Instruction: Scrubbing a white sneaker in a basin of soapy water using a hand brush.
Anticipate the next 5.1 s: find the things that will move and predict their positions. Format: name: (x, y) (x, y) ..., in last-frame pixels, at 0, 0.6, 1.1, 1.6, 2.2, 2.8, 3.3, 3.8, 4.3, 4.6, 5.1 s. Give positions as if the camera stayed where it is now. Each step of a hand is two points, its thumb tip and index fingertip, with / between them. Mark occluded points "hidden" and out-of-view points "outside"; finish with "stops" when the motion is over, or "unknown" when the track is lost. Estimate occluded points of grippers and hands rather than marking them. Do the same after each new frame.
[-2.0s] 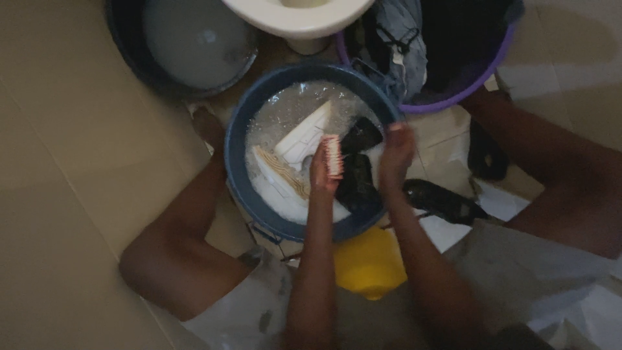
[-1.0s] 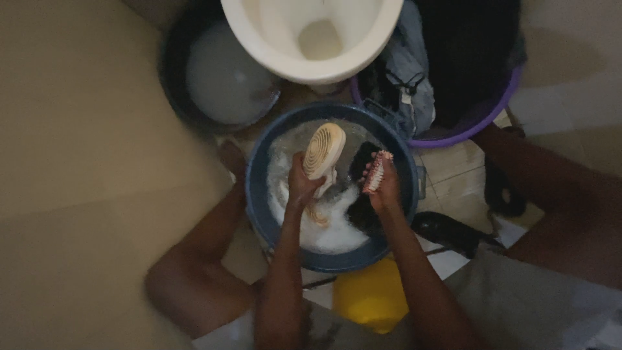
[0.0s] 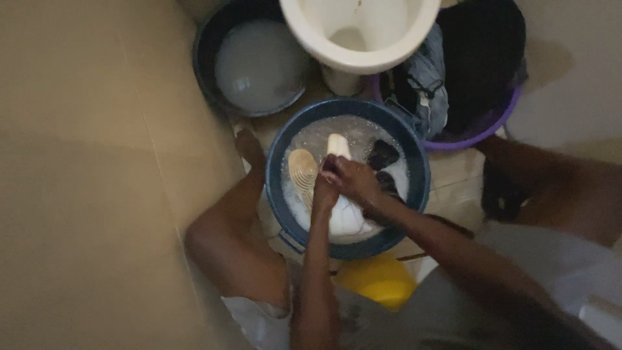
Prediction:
white sneaker: (343, 190) (359, 200) (358, 195) (357, 185) (337, 185) (338, 192) (352, 197) (361, 207) (365, 205) (359, 212) (360, 208)
red and black scrub brush: (331, 167) (358, 136) (356, 134) (362, 138) (326, 170) (334, 155) (358, 163) (356, 158) (380, 139) (360, 153) (367, 149)
left hand: (345, 174)/(332, 158) (367, 191)/(345, 169) (362, 187)/(347, 168) (364, 189)/(339, 163) (316, 160)/(302, 152) (322, 159)/(313, 147) (307, 154)/(321, 150) (339, 159)/(335, 175) (370, 182)/(347, 159) (378, 191)/(354, 159) (368, 188)/(357, 159)
right hand: (325, 175)/(333, 165) (350, 134)/(354, 127) (352, 134)/(353, 124) (362, 123)/(356, 118) (319, 174)/(326, 170) (324, 155)/(339, 148) (353, 164)/(354, 163) (348, 155)/(359, 152) (382, 137)/(388, 136) (353, 154)/(360, 141) (362, 150)/(366, 136)

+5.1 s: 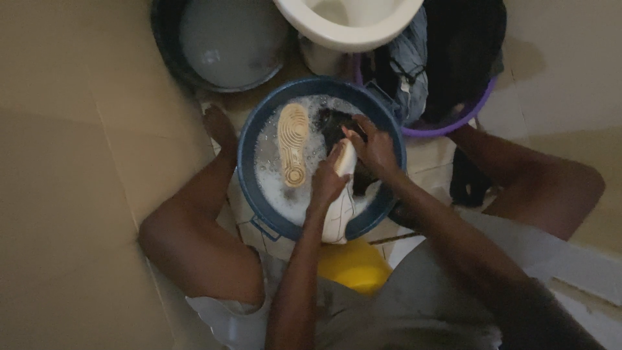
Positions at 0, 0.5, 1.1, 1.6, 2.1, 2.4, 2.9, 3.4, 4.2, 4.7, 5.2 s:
white sneaker: (341, 192) (340, 194) (337, 204) (339, 202) (341, 201) (338, 201) (350, 164) (352, 170) (360, 174) (328, 165) (345, 164)
red and black scrub brush: (354, 131) (359, 139) (345, 153) (347, 147) (349, 142) (346, 144) (353, 132) (356, 149) (358, 139) (346, 140) (359, 114)
left hand: (350, 173)/(340, 141) (354, 183)/(345, 149) (350, 178)/(340, 152) (350, 174)/(339, 146) (352, 178)/(342, 147) (353, 172)/(339, 146) (360, 165)/(344, 134) (362, 169)/(352, 150) (359, 162)/(347, 127) (315, 140)/(307, 135) (309, 135)/(333, 124)
right hand: (349, 132)/(353, 117) (352, 137)/(358, 126) (342, 155)/(346, 141) (344, 149)/(346, 136) (346, 141)/(350, 130) (343, 145)/(347, 134) (350, 122)/(351, 110) (350, 152)/(357, 140) (360, 143)/(361, 144) (340, 146)/(347, 137) (353, 114)/(362, 102)

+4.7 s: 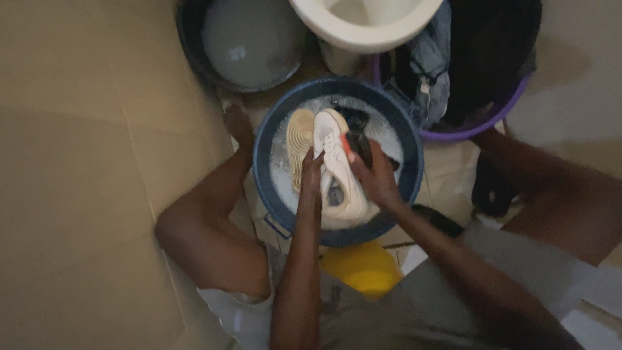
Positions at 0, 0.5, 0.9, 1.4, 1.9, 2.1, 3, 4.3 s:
white sneaker: (340, 170) (354, 171) (345, 146) (351, 174) (355, 187) (350, 197) (355, 188) (298, 151)
red and black scrub brush: (356, 148) (370, 121) (336, 149) (349, 133) (354, 136) (350, 140) (363, 114) (334, 173)
left hand: (328, 146)/(321, 140) (319, 141)/(344, 131) (317, 131)/(309, 130) (328, 144)/(319, 139) (361, 169)/(340, 140) (360, 174)/(348, 147) (364, 168)/(346, 148) (303, 147)/(268, 151)
right hand: (348, 153)/(357, 144) (363, 122)/(374, 109) (332, 157)/(340, 124) (345, 132)/(352, 116) (351, 141)/(358, 126) (346, 148)/(348, 126) (361, 112)/(366, 99) (330, 176)/(335, 162)

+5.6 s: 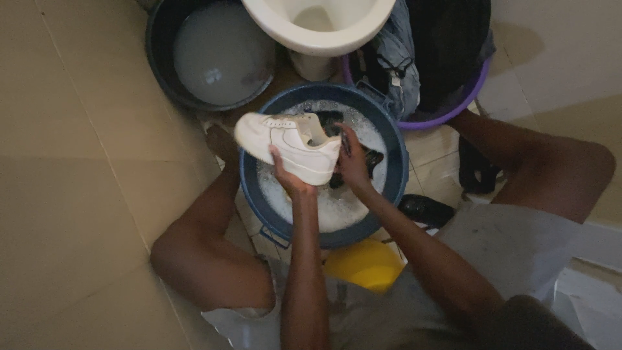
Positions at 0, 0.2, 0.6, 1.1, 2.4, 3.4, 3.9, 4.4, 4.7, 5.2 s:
white sneaker: (290, 146) (289, 145) (310, 144) (289, 153) (301, 142) (303, 154) (302, 156) (310, 152) (332, 170) (323, 180)
red and black scrub brush: (343, 143) (329, 156) (332, 127) (314, 126) (313, 124) (309, 136) (321, 124) (335, 111) (337, 118) (332, 122)
left hand: (271, 144)/(275, 135) (268, 143)/(282, 133) (295, 147)/(310, 145) (283, 156)/(272, 165) (299, 144)/(288, 154) (300, 150)/(285, 156) (297, 157)/(284, 162) (275, 176)/(289, 165) (312, 156)/(311, 154) (311, 150)/(297, 150)
right hand: (339, 142)/(340, 123) (328, 152)/(335, 131) (324, 127)/(338, 106) (309, 130)/(314, 129) (308, 125)/(319, 129) (305, 141)/(316, 141) (311, 130)/(323, 133) (332, 115)/(333, 111) (326, 134)/(332, 122) (325, 130)/(338, 122)

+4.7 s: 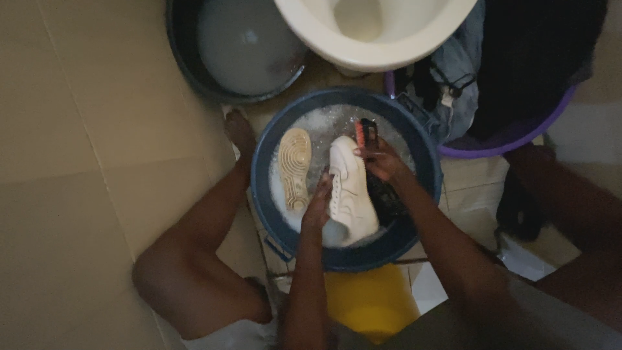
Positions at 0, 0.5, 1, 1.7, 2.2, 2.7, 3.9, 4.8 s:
white sneaker: (350, 190) (338, 195) (345, 193) (361, 210) (350, 208) (330, 183) (363, 206) (346, 187)
red and black scrub brush: (365, 136) (362, 129) (311, 169) (332, 185) (341, 188) (337, 186) (352, 168) (374, 139)
left hand: (330, 172)/(331, 164) (331, 161)/(316, 154) (313, 137)/(318, 145) (348, 187)/(351, 161) (326, 159)/(342, 168) (315, 164)/(325, 167) (340, 157)/(349, 161) (314, 161)/(319, 161)
right hand: (349, 153)/(359, 139) (352, 137)/(368, 129) (302, 173)/(310, 156) (322, 188)/(340, 169) (327, 190)/(345, 177) (324, 183)/(340, 167) (348, 176)/(355, 160) (365, 148)/(374, 150)

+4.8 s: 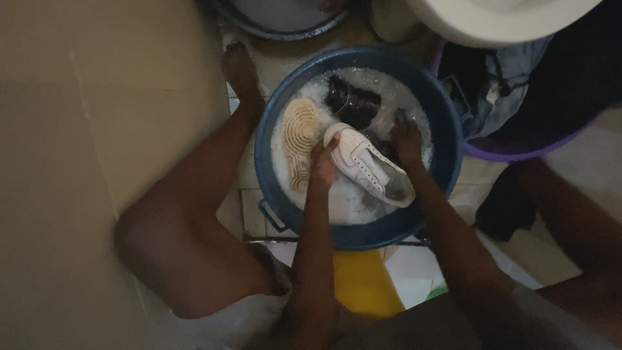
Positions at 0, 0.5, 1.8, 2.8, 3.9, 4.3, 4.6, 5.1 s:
white sneaker: (367, 165) (375, 171) (366, 165) (349, 149) (382, 131) stops
red and black scrub brush: (401, 119) hidden (376, 106) hidden (398, 172) (338, 188) (332, 178) (326, 156)
left hand: (338, 130)/(339, 129) (354, 131)/(349, 140) (354, 129)/(350, 128) (318, 111)/(336, 109) (402, 134)/(415, 147) (335, 151)/(345, 171) (327, 161)/(326, 165) (341, 158)/(321, 157)
right hand: (389, 127)/(397, 130) (386, 142)/(387, 153) (369, 112)/(390, 111) (387, 124)/(390, 119) (408, 161)/(401, 153) (442, 169)/(438, 171) (440, 169)/(441, 173) (437, 178)/(432, 182)

